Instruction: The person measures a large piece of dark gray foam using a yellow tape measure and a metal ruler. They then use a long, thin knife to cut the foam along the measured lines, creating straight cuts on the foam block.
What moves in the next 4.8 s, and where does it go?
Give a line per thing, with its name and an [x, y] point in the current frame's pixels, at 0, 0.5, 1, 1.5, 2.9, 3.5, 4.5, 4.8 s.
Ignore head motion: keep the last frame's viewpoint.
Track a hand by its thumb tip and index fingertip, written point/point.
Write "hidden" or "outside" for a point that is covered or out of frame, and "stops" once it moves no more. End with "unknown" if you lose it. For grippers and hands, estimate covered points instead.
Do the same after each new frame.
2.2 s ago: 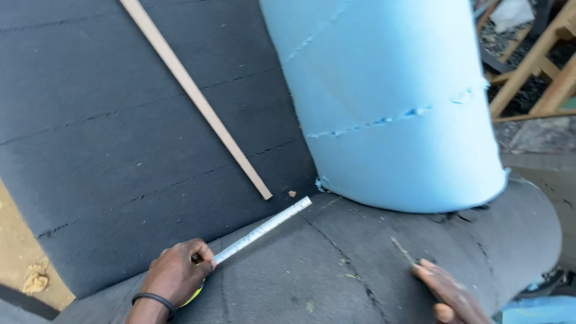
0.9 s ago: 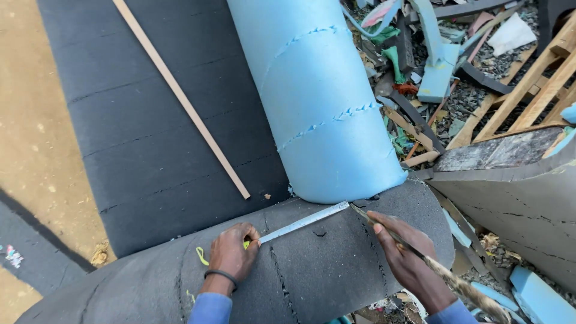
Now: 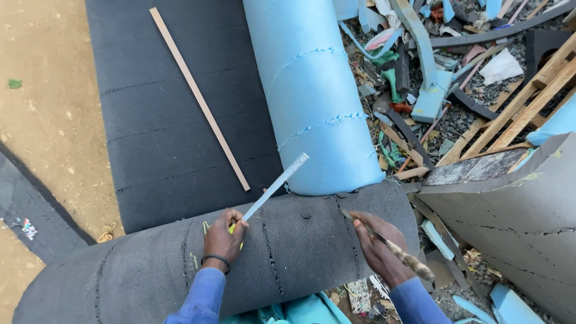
yellow tape measure: [234, 230] [235, 288] [189, 314] outside outside outside outside outside
long thin knife with wrapped handle: [389, 245] [393, 278] outside outside outside outside outside outside
left hand: [242, 222]/[244, 224] [235, 248]/[247, 252] [191, 270]/[205, 273] [184, 283]/[211, 281] [150, 286]/[166, 292] [180, 308]/[203, 274] outside/[157, 320] outside/[136, 313]
right hand: [357, 221]/[351, 214] [342, 268]/[332, 265] outside/[222, 318] outside outside outside outside outside

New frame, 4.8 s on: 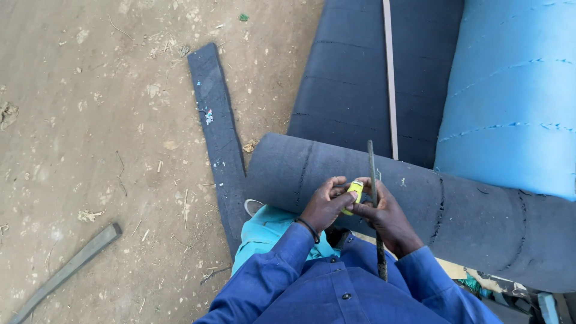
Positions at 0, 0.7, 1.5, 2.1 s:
yellow tape measure: [354, 195] [296, 140] [295, 167] [285, 142]
long thin knife with wrapped handle: [375, 207] [298, 156] [290, 186] [275, 158]
left hand: [355, 192]/[344, 180] [292, 141]/[297, 134] [275, 150]/[282, 154] [214, 74]/[197, 59]
right hand: [343, 206]/[354, 181] [281, 142]/[294, 131] [292, 154]/[312, 167] [283, 127]/[299, 143]

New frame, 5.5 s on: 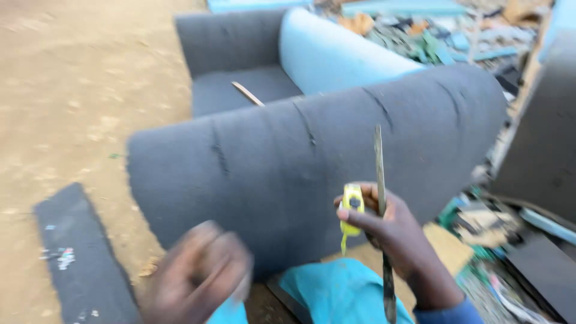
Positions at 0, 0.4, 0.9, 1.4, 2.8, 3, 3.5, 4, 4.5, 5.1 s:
yellow tape measure: [352, 209] [294, 237] [213, 178] [234, 234] [154, 251] [165, 239] [152, 251] [144, 253] stops
long thin knife with wrapped handle: [383, 221] [324, 240] [266, 163] [286, 217] [271, 245] [272, 235] [258, 240] [270, 237] stops
left hand: [252, 245]/[237, 254] [297, 235]/[293, 208] [218, 157]/[220, 166] [246, 229]/[247, 226] [177, 247]/[176, 240] [184, 240]/[183, 236] [172, 247]/[171, 243] [161, 251]/[161, 248] stops
right hand: [336, 212]/[338, 196] [280, 249]/[283, 218] [229, 168]/[229, 165] [251, 225]/[260, 225] [237, 250]/[244, 243] [238, 244]/[246, 236] [225, 244]/[232, 234] [241, 238]/[246, 228] [243, 233]/[248, 221] [241, 236]/[246, 226]

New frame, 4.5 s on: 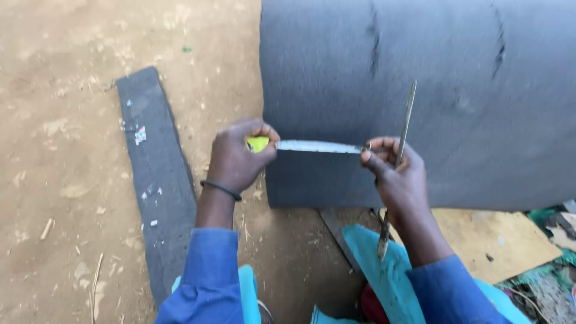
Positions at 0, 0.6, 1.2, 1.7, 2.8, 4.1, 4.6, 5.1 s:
yellow tape measure: [257, 144] [256, 144] [256, 142] [248, 125] [246, 122] [246, 105] [254, 123] [253, 132]
long thin knife with wrapped handle: [398, 167] [394, 167] [388, 168] [387, 137] [417, 133] [406, 122] [410, 130] [397, 143]
left hand: [273, 141]/[274, 136] [273, 145]/[274, 139] [272, 143]/[273, 136] [262, 124]/[262, 119] [260, 121]/[263, 117] [260, 101]/[263, 98] [262, 122]/[267, 120] [261, 131]/[266, 131]
right hand: [359, 152]/[367, 140] [357, 154]/[365, 144] [354, 155]/[360, 145] [353, 126]/[357, 118] [384, 119]/[390, 112] [373, 104]/[380, 98] [376, 118]/[382, 114] [365, 132]/[372, 126]

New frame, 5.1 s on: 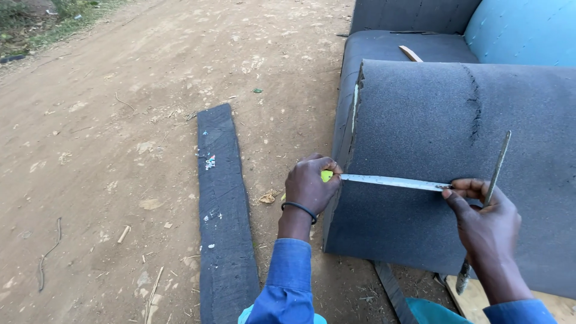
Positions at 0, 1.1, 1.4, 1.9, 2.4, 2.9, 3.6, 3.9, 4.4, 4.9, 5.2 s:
yellow tape measure: [326, 176] [323, 176] [323, 175] [324, 174] [324, 174] [326, 175] [325, 175] [326, 177] [325, 177] [324, 178] [320, 200]
long thin knife with wrapped handle: [485, 207] [460, 243] [447, 245] [450, 243] [440, 242] [439, 239] [442, 242] [438, 255] [439, 265] [440, 272] [427, 280]
left hand: [334, 175]/[339, 176] [334, 176]/[338, 176] [334, 175]/[337, 176] [334, 175]/[338, 176] [334, 175]/[337, 176] [336, 176]/[339, 177] [336, 178]/[339, 177] [335, 179]/[339, 179] [336, 181]/[339, 180] [335, 182]/[338, 180] [329, 207]/[333, 204]
right hand: [446, 191]/[455, 185] [468, 236]/[446, 240] [447, 235]/[448, 228] [447, 232]/[453, 222] [438, 226]/[444, 230] [438, 213]/[446, 205] [450, 195]/[451, 197] [443, 208]/[442, 210] [440, 210]/[443, 216] [445, 208]/[444, 214] [429, 224]/[433, 232]

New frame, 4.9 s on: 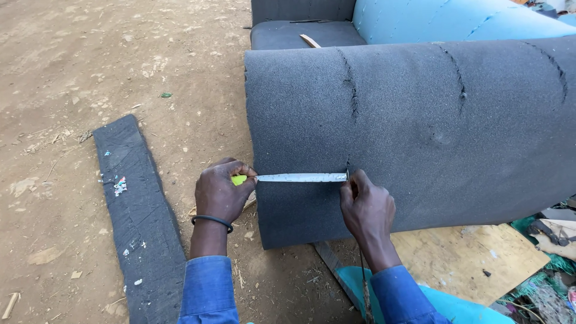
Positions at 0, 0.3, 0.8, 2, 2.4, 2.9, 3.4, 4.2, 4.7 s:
yellow tape measure: [239, 180] [243, 202] [251, 219] [249, 215] [248, 216] [258, 223] [260, 237] stops
long thin knife with wrapped handle: [359, 241] [351, 251] [338, 265] [340, 263] [338, 260] [338, 262] [335, 270] [325, 282] [323, 279]
left hand: [250, 181]/[253, 178] [254, 206]/[257, 203] [256, 222]/[260, 220] [255, 218]/[257, 215] [255, 220]/[258, 216] [255, 221]/[262, 221] [258, 229]/[257, 234] [259, 241]/[262, 240] [256, 240]/[260, 240]
right hand: [353, 183]/[353, 188] [344, 200]/[349, 206] [335, 224]/[337, 229] [333, 221]/[336, 226] [333, 221]/[336, 226] [333, 230]/[338, 234] [331, 239]/[336, 241] [324, 245]/[327, 249] [322, 241]/[324, 246]

